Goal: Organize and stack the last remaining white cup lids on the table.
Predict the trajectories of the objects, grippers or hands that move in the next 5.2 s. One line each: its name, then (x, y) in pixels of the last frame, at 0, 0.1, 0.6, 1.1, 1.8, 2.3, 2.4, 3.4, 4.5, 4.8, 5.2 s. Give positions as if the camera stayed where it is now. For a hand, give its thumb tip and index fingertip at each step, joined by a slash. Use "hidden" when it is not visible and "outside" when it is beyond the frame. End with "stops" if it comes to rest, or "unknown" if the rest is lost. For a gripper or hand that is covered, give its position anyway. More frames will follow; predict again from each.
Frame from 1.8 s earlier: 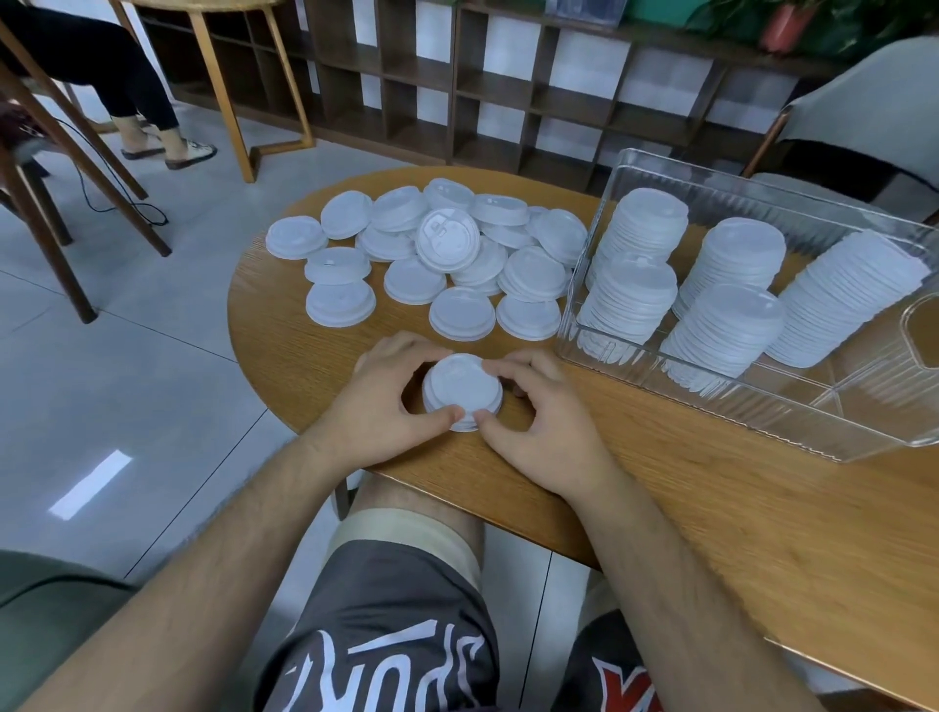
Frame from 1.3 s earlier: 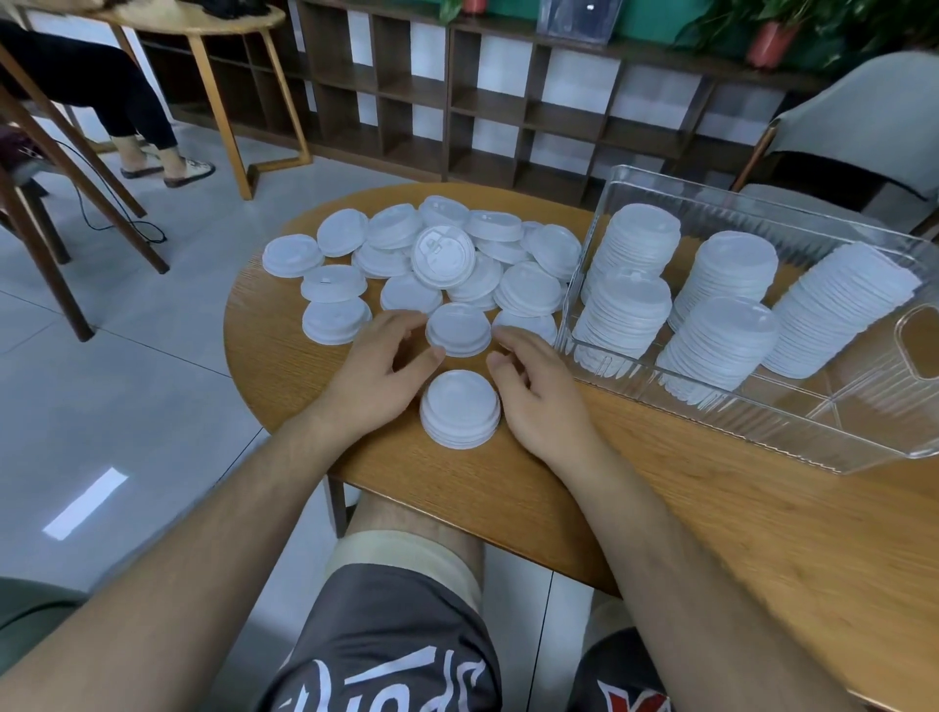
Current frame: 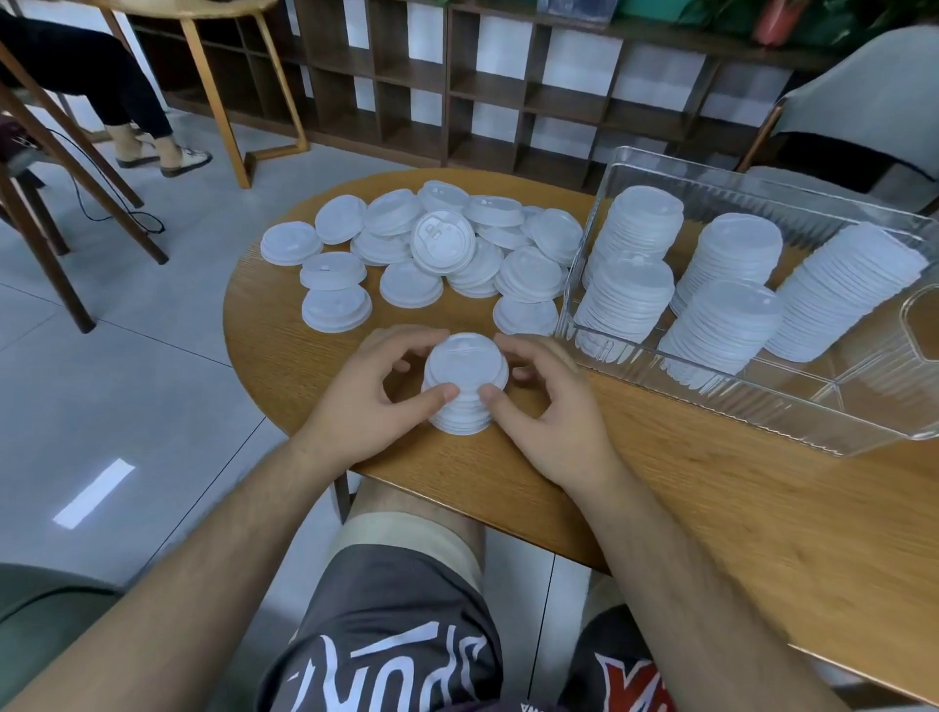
white cup lid: (465, 367) (466, 378) (462, 393) hidden hidden hidden hidden hidden hidden hidden hidden
white cup lid: (336, 307) (336, 307) (336, 307) (336, 307) (342, 322) (418, 331) (438, 338) (465, 385) hidden hidden hidden
white cup lid: (332, 270) (332, 270) (332, 270) (332, 270) (332, 270) (332, 270) (332, 270) (332, 270) (324, 276) (328, 274) (326, 291)
white cup lid: (291, 242) (291, 242) (291, 242) (291, 242) (291, 242) (291, 242) (291, 242) (291, 242) (291, 242) (294, 239) (290, 272)
left hand: (451, 387)/(450, 338) (453, 397)/(451, 350) (452, 410)/(454, 361) (349, 315)/(337, 293) (342, 333)/(321, 311) (421, 354)/(404, 309) (440, 361)/(422, 317) (464, 410)/(458, 355) (312, 273)/(297, 254) (296, 247)/(295, 236) (302, 271)/(281, 272)
right hand: (485, 387)/(495, 341) (483, 396)/(493, 353) (476, 412)/(481, 364) (358, 317)/(362, 282) (361, 331)/(380, 330) (436, 346)/(445, 309) (454, 356)/(464, 312) (475, 407)/(481, 363) (335, 287)/(340, 262) (315, 288)/(333, 281) (314, 301)/(330, 284)

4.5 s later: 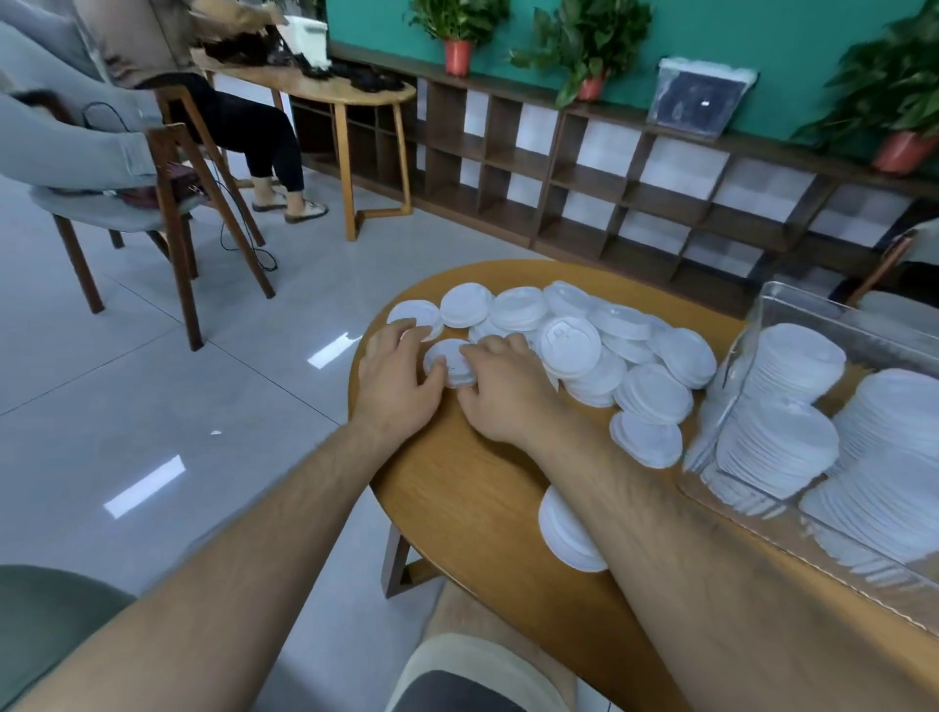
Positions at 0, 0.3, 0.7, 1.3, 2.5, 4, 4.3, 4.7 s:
white cup lid: (449, 361) (451, 359) (448, 376) (582, 438) (590, 508) hidden hidden hidden
white cup lid: (415, 317) (420, 317) (413, 349) (507, 416) (528, 442) (586, 465) (597, 500) (589, 507)
left hand: (440, 359)/(426, 335) (425, 328)/(422, 314) (427, 352)/(406, 349) (530, 429)/(503, 400) (581, 526)/(581, 459) (577, 490)/(564, 438) (596, 528)/(590, 470) (586, 535)/(580, 479)
right hand: (462, 377)/(466, 350) (440, 372)/(452, 365) (437, 386)/(451, 369) (565, 459)/(579, 421) (601, 534)/(602, 473) (599, 496)/(607, 444) (609, 526)/(614, 469) (606, 539)/(609, 479)

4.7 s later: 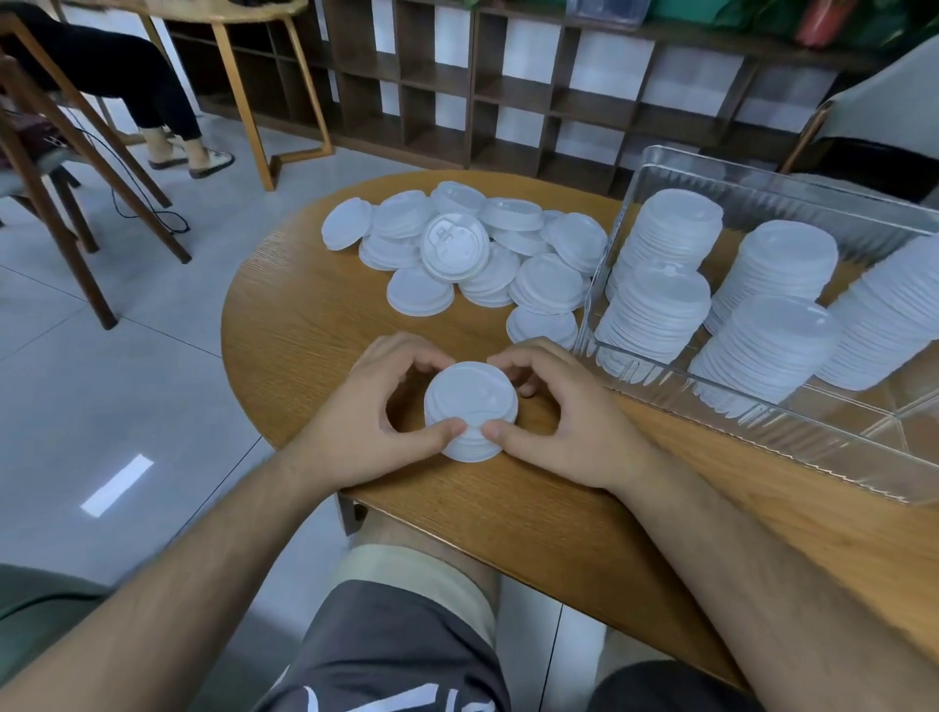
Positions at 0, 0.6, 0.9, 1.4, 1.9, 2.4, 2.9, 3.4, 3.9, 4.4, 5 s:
white cup lid: (455, 247) (455, 247) (455, 247) (454, 247) (446, 253) (467, 328) (468, 389) (470, 393) (470, 393) (470, 393) hidden
white cup lid: hidden hidden hidden hidden hidden (422, 336) (422, 336) (422, 336) (426, 319) (441, 313) (477, 368)
left hand: (461, 423)/(456, 372) (425, 335)/(423, 313) (435, 260)/(418, 238) (451, 283)/(428, 232) (452, 282)/(425, 237) (463, 365)/(451, 293) (470, 418)/(465, 357) (459, 388)/(461, 347) (438, 342)/(408, 301) (443, 339)/(415, 298) (458, 390)/(452, 331)
right hand: (486, 426)/(487, 368) (481, 342)/(480, 297) (454, 239)/(455, 211) (463, 256)/(480, 226) (461, 268)/(465, 224) (490, 350)/(495, 289) (482, 417)/(471, 349) (487, 402)/(471, 350) (482, 295)/(457, 304) (501, 311)/(477, 295) (485, 397)/(479, 330)

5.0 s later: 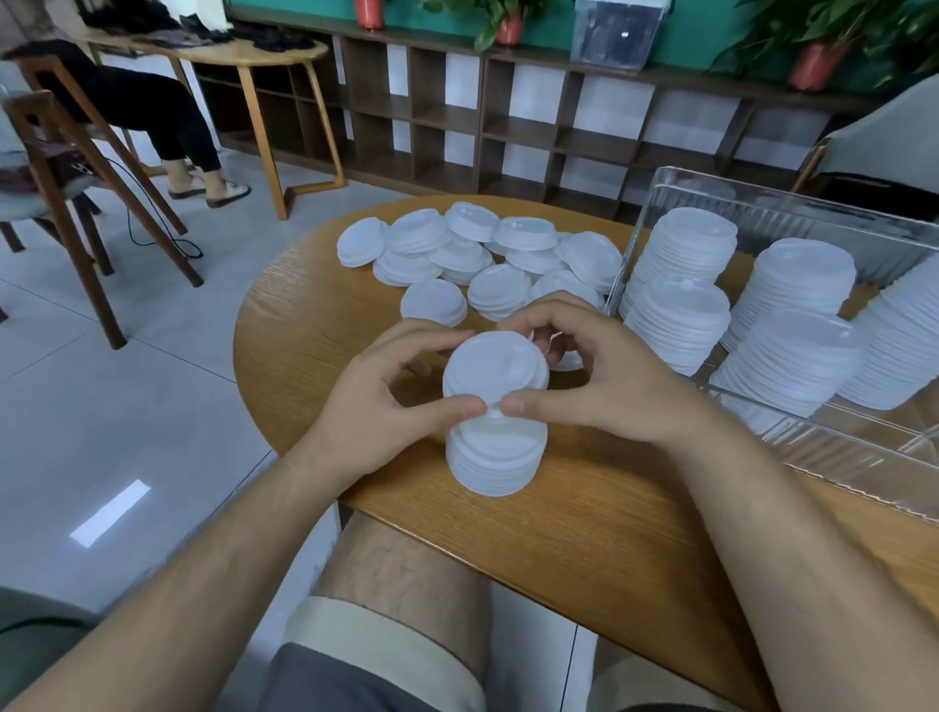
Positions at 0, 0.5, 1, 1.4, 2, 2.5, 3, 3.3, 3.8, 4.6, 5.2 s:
stack of white cup lids: (494, 448) (494, 448) (494, 448) (494, 448) (494, 448) (494, 448) (494, 448) (494, 448) (494, 448) (482, 424) (502, 427)
white cup lid: (496, 374) (497, 417) (493, 421) (493, 421) (493, 421) hidden hidden hidden hidden hidden hidden
white cup lid: (433, 302) (433, 302) (433, 302) (426, 303) (431, 315) (487, 360) (490, 417) (492, 422) (491, 412) hidden hidden
left hand: (476, 397)/(470, 338) (485, 447)/(487, 383) (443, 334)/(423, 300) (442, 332)/(420, 295) (447, 332)/(423, 297) (487, 377)/(475, 323) (491, 442)/(482, 377) (493, 451)/(487, 386) (486, 353)/(497, 341) (509, 488)/(466, 354) (532, 492)/(486, 364)
right hand: (505, 402)/(498, 336) (514, 458)/(499, 387) (502, 336)/(483, 328) (462, 308)/(448, 297) (472, 324)/(459, 301) (503, 376)/(501, 315) (508, 441)/(491, 373) (507, 446)/(487, 380) (506, 394)/(499, 341) (487, 466)/(503, 388) (516, 472)/(535, 385)

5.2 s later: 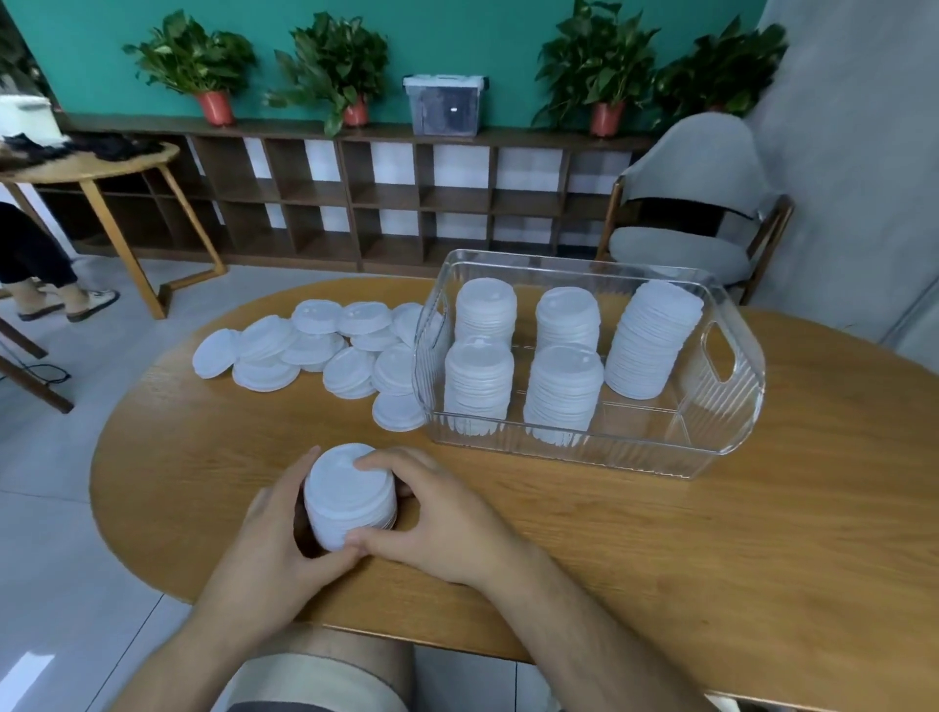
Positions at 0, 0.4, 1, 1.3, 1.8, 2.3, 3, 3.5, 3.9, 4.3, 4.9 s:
stack of white cup lids: (349, 498) (465, 357) (488, 324) (485, 331) (486, 269) (486, 284) stops
left hand: (370, 548)/(325, 449) (483, 415)/(448, 292) (506, 368)/(474, 285) (482, 342)/(477, 294) (481, 283)/(484, 249) (485, 296)/(477, 270) (434, 274)/(436, 271) (329, 387)/(331, 363) (315, 401)/(313, 371) (235, 387)/(209, 358) (233, 346)/(209, 330)
right hand: (354, 536)/(361, 460) (470, 398)/(479, 324) (480, 349)/(493, 303) (487, 349)/(492, 307) (489, 292)/(492, 255) (488, 302)/(487, 270) (448, 278)/(441, 274) (349, 393)/(351, 365) (330, 403)/(331, 386) (256, 377)/(257, 355) (238, 345)/(256, 333)

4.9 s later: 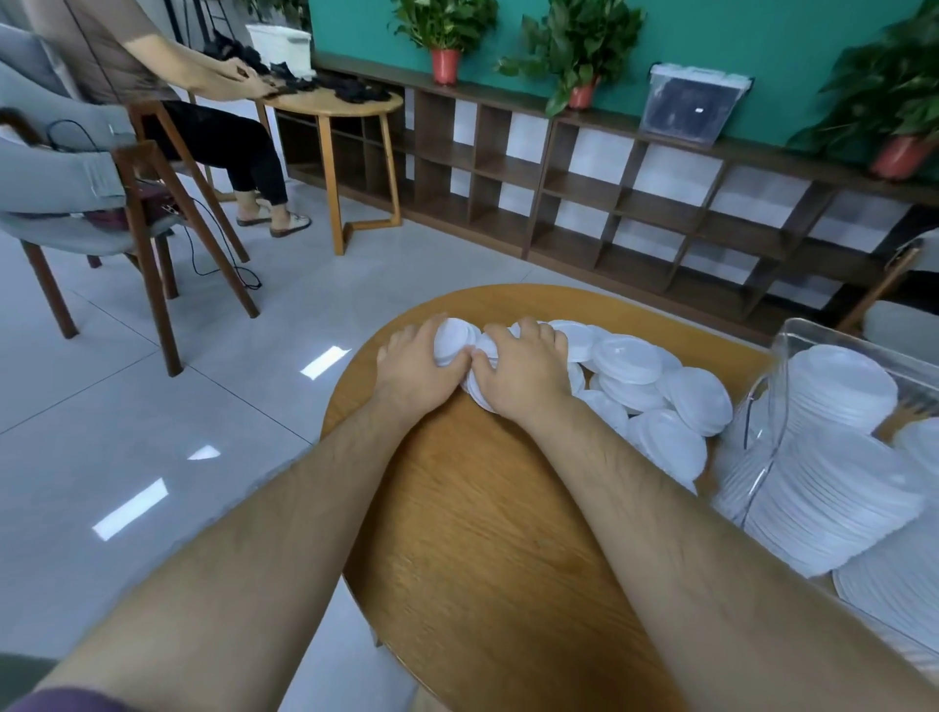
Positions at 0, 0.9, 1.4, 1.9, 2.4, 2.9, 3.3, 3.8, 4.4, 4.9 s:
white cup lid: (453, 341) (511, 504) (578, 639) outside stops
white cup lid: (506, 341) (578, 493) (645, 539) (637, 580) (597, 612) (589, 627) (590, 633) (589, 635) (589, 635) hidden
white cup lid: hidden (561, 480) (605, 535) (605, 535) (605, 535) (605, 535) (605, 535) (596, 524) (612, 557) (611, 624)
white cup lid: hidden (528, 473) (528, 499) stops
left hand: (471, 346)/(444, 316) (531, 527)/(493, 447) (595, 668)/(564, 545) (593, 630)/(576, 531) (595, 656)/(582, 554) (593, 683)/(589, 584) (589, 643)/(576, 554) (583, 557)/(563, 502) (600, 593)/(574, 514) (608, 671)/(598, 564)
right hand: (479, 347)/(492, 336) (560, 525)/(576, 472) (626, 578)/(642, 517) (631, 636)/(655, 556) (617, 670)/(628, 582) (608, 679)/(608, 592) (630, 654)/(619, 556) (629, 554)/(619, 503) (632, 583)/(641, 528) (613, 651)/(623, 561)

